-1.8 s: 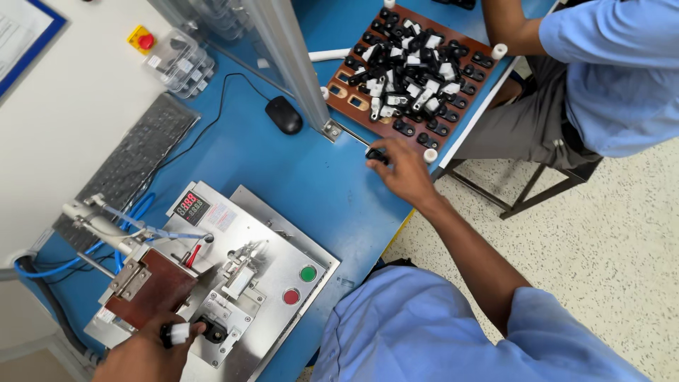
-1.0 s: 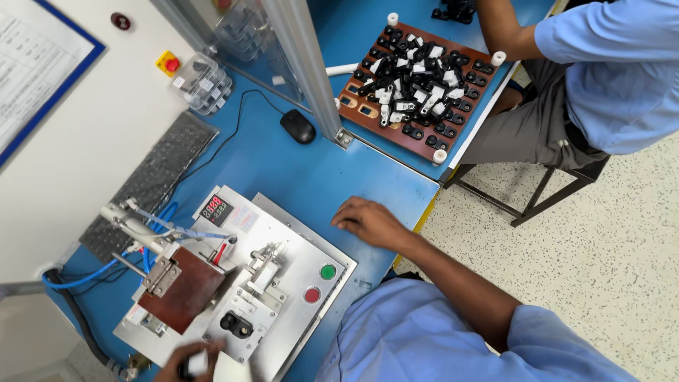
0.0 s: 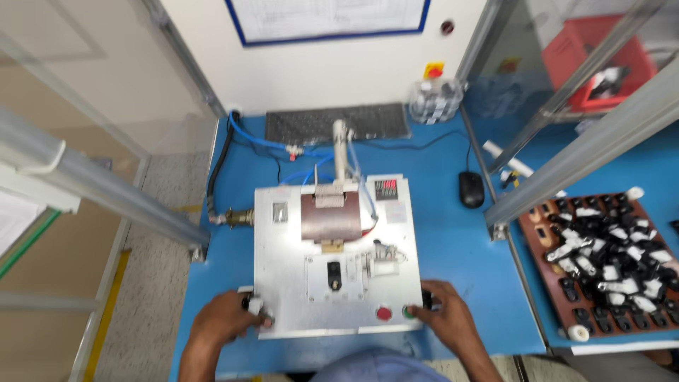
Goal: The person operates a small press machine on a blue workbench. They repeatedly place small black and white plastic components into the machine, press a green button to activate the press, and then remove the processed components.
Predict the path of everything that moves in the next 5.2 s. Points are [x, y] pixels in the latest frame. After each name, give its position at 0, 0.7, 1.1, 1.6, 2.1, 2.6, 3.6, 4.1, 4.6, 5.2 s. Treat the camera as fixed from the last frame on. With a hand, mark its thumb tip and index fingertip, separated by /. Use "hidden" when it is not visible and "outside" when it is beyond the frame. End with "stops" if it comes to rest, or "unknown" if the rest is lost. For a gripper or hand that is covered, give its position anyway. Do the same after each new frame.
black and white plastic component: [254, 305] [319, 274] [335, 260] [315, 308] [246, 316] [231, 311] [222, 291] hidden hidden [219, 291]
black and white plastic component: [334, 276] [334, 276] [342, 271] [339, 261] [268, 288] hidden hidden hidden hidden hidden
black and white plastic component: [426, 299] [433, 298] [454, 289] [486, 276] [349, 264] [323, 271] [309, 254] [302, 245] [298, 261] [298, 261]
left hand: [269, 320]/[258, 311] [327, 278]/[325, 252] [341, 263]/[339, 244] [337, 278]/[334, 267] [277, 296]/[259, 280] [251, 312]/[231, 306] [256, 308]/[248, 290] unknown
right hand: [409, 306]/[417, 281] [396, 303]/[420, 279] [383, 302]/[429, 276] [478, 277]/[483, 259] [342, 262]/[338, 244] [334, 253]/[339, 242] [334, 271]/[333, 245] [332, 291]/[333, 276] [407, 293]/[413, 269] [412, 301]/[405, 289]

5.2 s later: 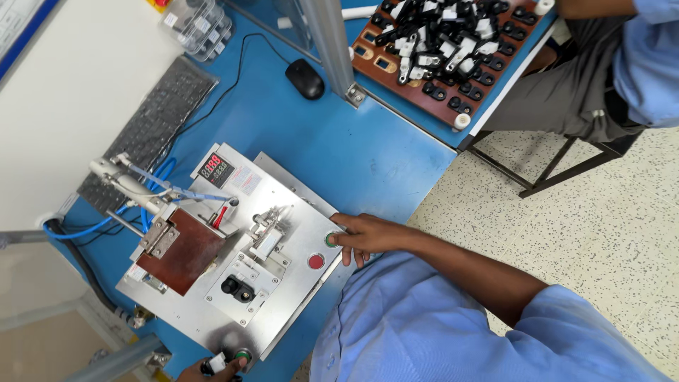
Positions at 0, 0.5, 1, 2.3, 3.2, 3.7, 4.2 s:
black and white plastic component: [214, 365] [188, 309] [199, 273] [204, 366] [201, 379] [198, 287] outside
black and white plastic component: [238, 289] [219, 287] [229, 279] [234, 278] [234, 278] [240, 271] outside
black and white plastic component: hidden hidden hidden hidden [411, 81] [258, 182] [210, 270]
left hand: [245, 351]/[231, 361] [203, 305]/[190, 297] [191, 293]/[188, 283] [232, 353]/[212, 369] [232, 359]/[210, 369] [193, 295]/[182, 281] outside
right hand: [328, 237]/[323, 228] [313, 244]/[312, 228] [314, 250]/[313, 228] [314, 232]/[312, 223] [420, 89]/[420, 70] [268, 181]/[252, 167] [214, 275]/[198, 271]

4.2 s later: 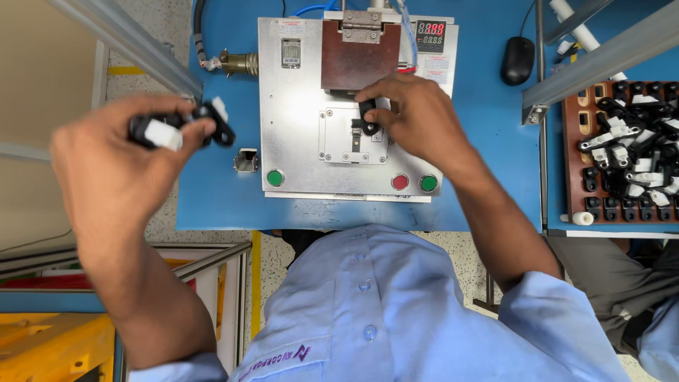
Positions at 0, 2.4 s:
black and white plastic component: [368, 115] [347, 118]
right hand: [366, 121]/[360, 103] [363, 114]/[381, 102]

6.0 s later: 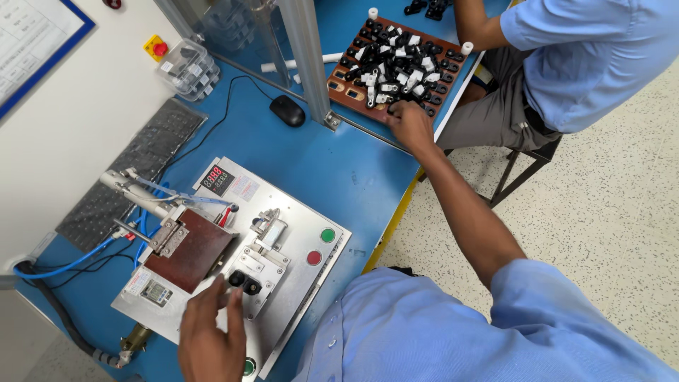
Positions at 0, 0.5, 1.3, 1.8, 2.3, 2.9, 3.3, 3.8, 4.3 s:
black and white plastic component: [245, 282] [242, 297] [245, 294] [259, 286] [259, 286] [259, 286] [249, 295] outside hidden
black and white plastic component: [395, 110] [388, 109] [376, 183] [344, 215] [347, 223] [349, 191] [251, 280] [242, 295] [232, 286]
left hand: [234, 302]/[222, 290] [235, 288]/[223, 292] [227, 295]/[223, 295] unknown
right hand: [380, 122]/[390, 113] [382, 118]/[392, 109] [369, 185]/[368, 176] [335, 231]/[329, 215] [346, 247]/[333, 226] [346, 200]/[329, 181] [246, 290]/[222, 282] [232, 297]/[204, 288] [226, 296]/[200, 293]

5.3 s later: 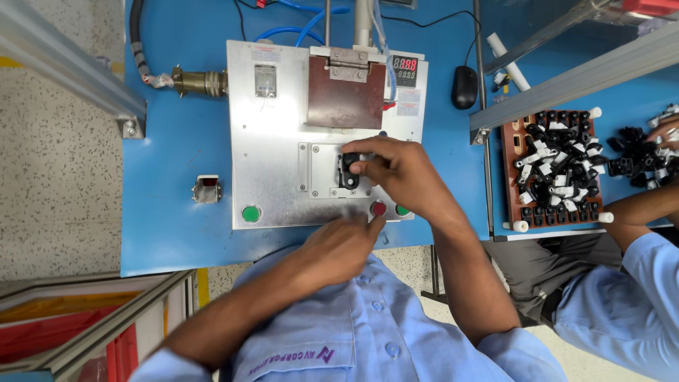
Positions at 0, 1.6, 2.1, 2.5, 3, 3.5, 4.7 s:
black and white plastic component: hidden [159, 212] [176, 211] [190, 210] [208, 210] [211, 205] [207, 198]
black and white plastic component: [349, 170] [336, 166] [336, 166] [336, 166] [336, 166] [336, 166] [331, 158]
left hand: [372, 242]/[375, 221] [198, 197]/[182, 193] unknown
right hand: [357, 170]/[345, 147] [374, 208]/[377, 174] [402, 206]/[397, 188] [400, 209]/[394, 195] [428, 190]/[441, 175] [359, 163]/[358, 143] [337, 147]/[331, 114]

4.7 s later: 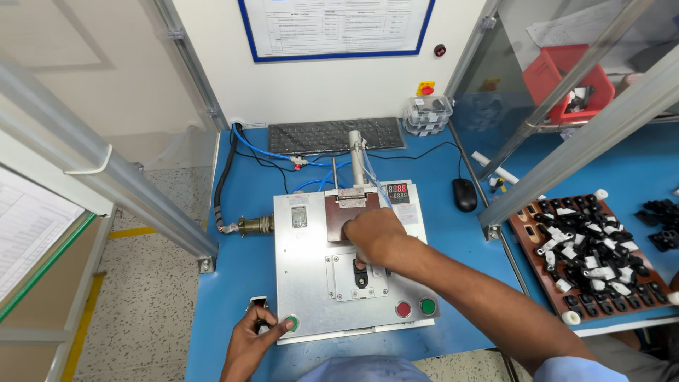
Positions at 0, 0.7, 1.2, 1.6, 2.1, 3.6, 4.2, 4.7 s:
black and white plastic component: [261, 327] [330, 293] [321, 287] hidden hidden hidden hidden hidden
black and white plastic component: [361, 274] [362, 273] [362, 273] [362, 273] [362, 273] [344, 272] [355, 271] [358, 271]
left hand: [292, 325]/[277, 327] [355, 286]/[347, 266] [346, 284]/[334, 271] [298, 322]/[286, 294] [295, 312]/[278, 295] unknown
right hand: [363, 262]/[355, 239] [422, 279]/[436, 281] [435, 301]/[429, 297] [431, 303]/[421, 299] [430, 291]/[426, 279] [356, 264]/[328, 214] [362, 265]/[364, 243] [356, 263]/[360, 247]

